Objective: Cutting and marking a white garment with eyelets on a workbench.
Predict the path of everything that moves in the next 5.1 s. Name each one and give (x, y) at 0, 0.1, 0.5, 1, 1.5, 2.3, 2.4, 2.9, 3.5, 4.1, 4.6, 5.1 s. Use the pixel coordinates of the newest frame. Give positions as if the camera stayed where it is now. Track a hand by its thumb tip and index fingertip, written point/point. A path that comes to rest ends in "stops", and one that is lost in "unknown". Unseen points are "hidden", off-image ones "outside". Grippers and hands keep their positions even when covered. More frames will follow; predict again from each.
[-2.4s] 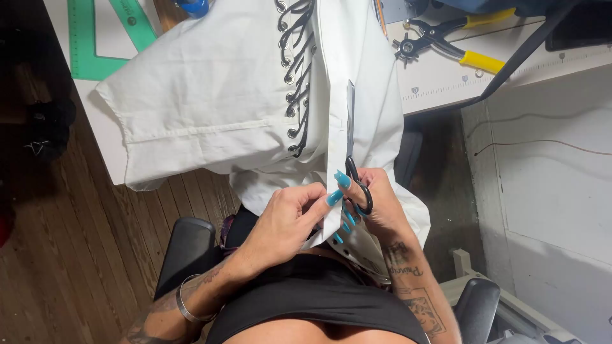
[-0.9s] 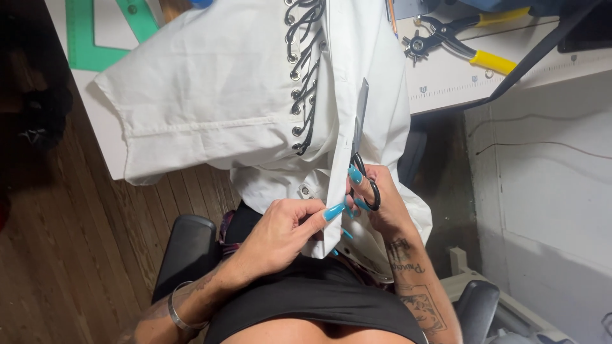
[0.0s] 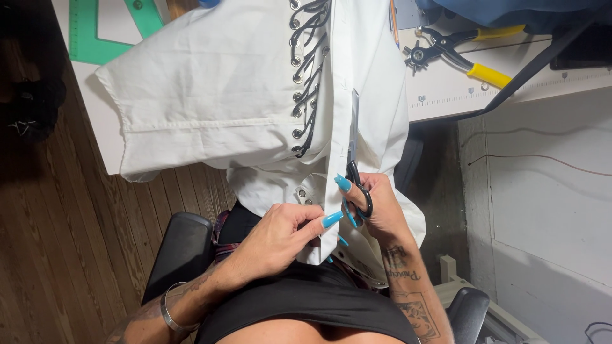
black-handled scissors: (352, 162) (352, 162) (346, 172) (347, 170) (346, 170) (350, 172) (349, 173) (349, 175) (347, 168) (347, 170) stops
white garment with eyelets and black lacing: (282, 115) (283, 114) (274, 105) (283, 107) (280, 116) (281, 116) (280, 115) (279, 114) (280, 108) stops
white fabric strip: (338, 153) (339, 153) (337, 95) (333, 108) (331, 120) (336, 125) (335, 123) (334, 122) (333, 113) (332, 117) stops
left hand: (324, 223)/(318, 236) (318, 215)/(313, 224) (329, 117)/(317, 121) (329, 128)/(322, 146) (329, 143)/(315, 155) (332, 153)/(321, 163) (333, 154)/(319, 163) (329, 147)/(323, 157) (330, 134)/(322, 143) (324, 146)/(319, 146) (326, 148)/(321, 149) (328, 147)/(323, 149)
right hand: (341, 181)/(347, 200) (342, 181)/(347, 200) (336, 195)/(340, 210) (339, 198)/(339, 213) (339, 200)/(340, 212) (342, 198)/(340, 211) (340, 199)/(340, 211) (333, 200)/(338, 212) (341, 196)/(344, 209) (340, 196)/(344, 214) (341, 194)/(343, 210) (339, 195)/(340, 209)

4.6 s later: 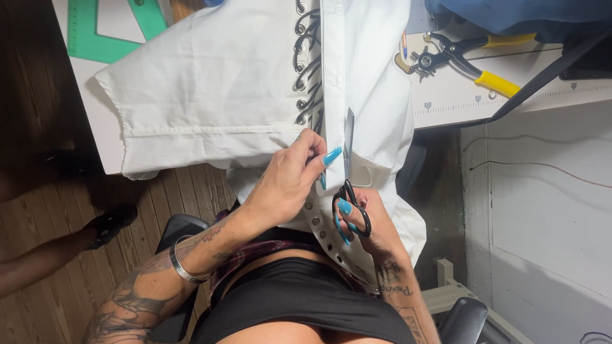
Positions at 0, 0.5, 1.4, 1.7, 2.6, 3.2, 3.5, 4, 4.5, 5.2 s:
white fabric strip: (335, 129) (334, 127) (337, 132) (338, 141) (336, 126) (332, 143) (334, 152) (335, 156) (337, 162) (330, 155)
left hand: (326, 156)/(320, 156) (328, 156)/(322, 156) (331, 166)/(323, 167) (330, 127)/(321, 136) (335, 145)/(326, 155) (326, 125)/(319, 140) (331, 135)/(320, 149) (332, 140)/(325, 150) (332, 148)/(325, 156) (326, 132)/(327, 137)

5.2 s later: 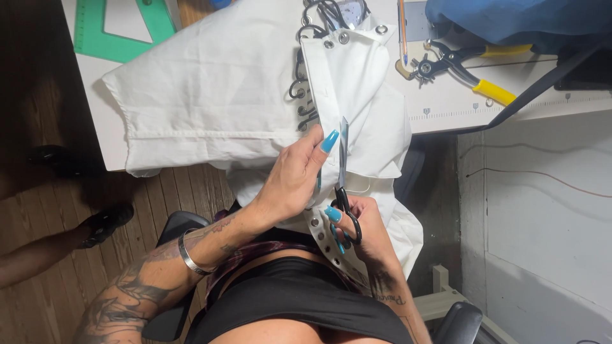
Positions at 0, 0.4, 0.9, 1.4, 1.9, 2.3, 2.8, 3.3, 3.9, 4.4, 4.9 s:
black-handled scissors: (340, 185) (341, 187) (337, 187) (336, 180) (337, 175) (336, 176) (338, 178) (338, 178) (331, 180) (329, 173) (330, 172)
white garment with eyelets and black lacing: (281, 117) (280, 115) (277, 115) (274, 112) (274, 111) (276, 111) (277, 109) (277, 108) (267, 106) (268, 102) (266, 99)
white fabric strip: (331, 162) (331, 163) (326, 155) (323, 159) (323, 162) (324, 161) (327, 162) (327, 163) (313, 156) stops
left hand: (328, 141)/(328, 144) (328, 142)/(319, 153) (321, 130)/(316, 146) (319, 135)/(315, 147) (315, 139)/(321, 141) (317, 140)/(316, 146) (320, 141)/(323, 141) (320, 146)/(320, 146) (306, 121)/(304, 130) (304, 125)/(302, 141) (305, 126)/(305, 133)
right hand: (330, 210)/(337, 222) (326, 211)/(335, 223) (325, 214)/(335, 223) (333, 207)/(337, 220) (339, 205)/(337, 219) (329, 206)/(331, 210) (329, 205)/(333, 213) (321, 204)/(333, 214) (323, 213)/(333, 219) (323, 209)/(330, 211) (315, 206)/(328, 211)

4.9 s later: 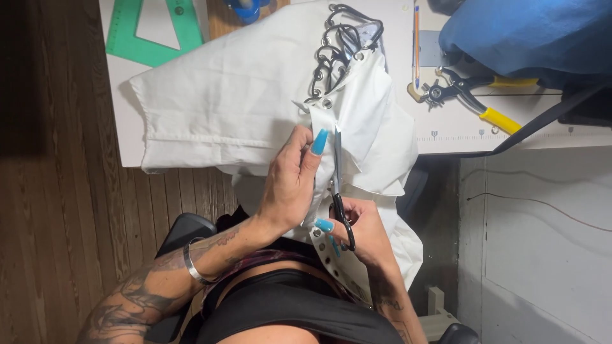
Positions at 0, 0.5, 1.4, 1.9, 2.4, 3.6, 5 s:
black-handled scissors: (337, 191) (341, 194) (417, 195) (394, 178) (379, 178) (381, 178) (373, 163)
white garment with eyelets and black lacing: (283, 118) (284, 121) (284, 141) (273, 139) (271, 142) (269, 148) (264, 146)
white fabric strip: (323, 172) (324, 168) (353, 178) (358, 182) (359, 186) (351, 183) (345, 184)
left hand: (318, 144)/(317, 151) (318, 145)/(316, 151) (351, 191)/(349, 194) (360, 199)/(361, 205) (363, 203)/(365, 205) (362, 207)/(365, 208) (353, 214)/(354, 217)
right hand: (320, 222)/(333, 229) (339, 229)/(340, 233) (435, 230)/(454, 243) (407, 208)/(439, 215) (392, 206)/(415, 214) (393, 205)/(416, 212) (381, 191)/(407, 193)

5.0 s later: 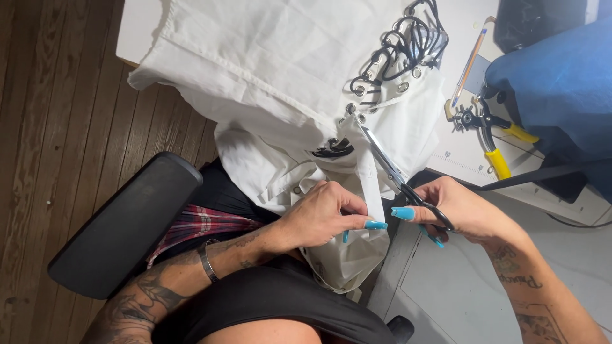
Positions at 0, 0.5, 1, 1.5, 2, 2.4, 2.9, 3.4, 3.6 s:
black-handled scissors: (402, 183) (396, 183) (390, 180) (393, 174) (394, 181) (449, 145) (380, 70) (351, 62) (354, 56)
white garment with eyelets and black lacing: (306, 117) (304, 117) (304, 115) (303, 116) (303, 111) (306, 116) (313, 132) (324, 150) (326, 152)
white fabric strip: (371, 191) (366, 188) (363, 189) (360, 189) (355, 186) (281, 95) (277, 62) (237, 58) (185, 46)
left hand: (370, 223)/(364, 225) (371, 228)/(373, 220) (367, 227)/(368, 222) (363, 230)/(363, 225) (352, 215)/(351, 213) (278, 84)/(280, 98) (288, 40)/(276, 53) (261, 25)/(255, 53) (219, 0)/(208, 18)
right hand: (404, 212)/(417, 222) (394, 211)/(413, 221) (392, 209)/(414, 220) (399, 202)/(420, 212) (396, 213)/(412, 222) (463, 157)/(511, 165) (403, 101)/(430, 54) (384, 97)/(390, 53) (385, 92)/(384, 40)

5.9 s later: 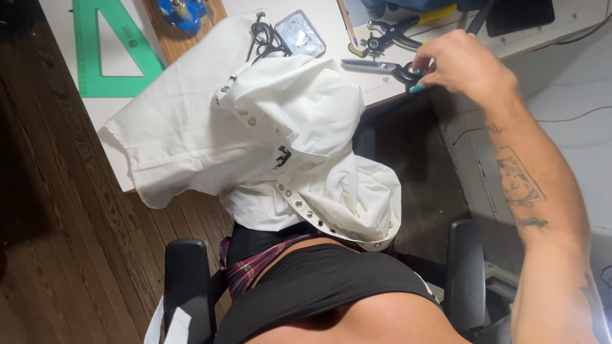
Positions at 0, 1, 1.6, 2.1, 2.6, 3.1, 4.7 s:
black-handled scissors: (392, 69) (438, 117) (438, 117) (438, 117) (438, 117) (438, 117) hidden
white garment with eyelets and black lacing: (273, 139) (273, 139) (273, 139) (273, 139) (290, 156) (307, 156) (268, 121)
white fabric strip: hidden (369, 317) (573, 315) hidden hidden hidden hidden
right hand: (421, 80)/(420, 63) (478, 303)/(481, 297) outside unknown

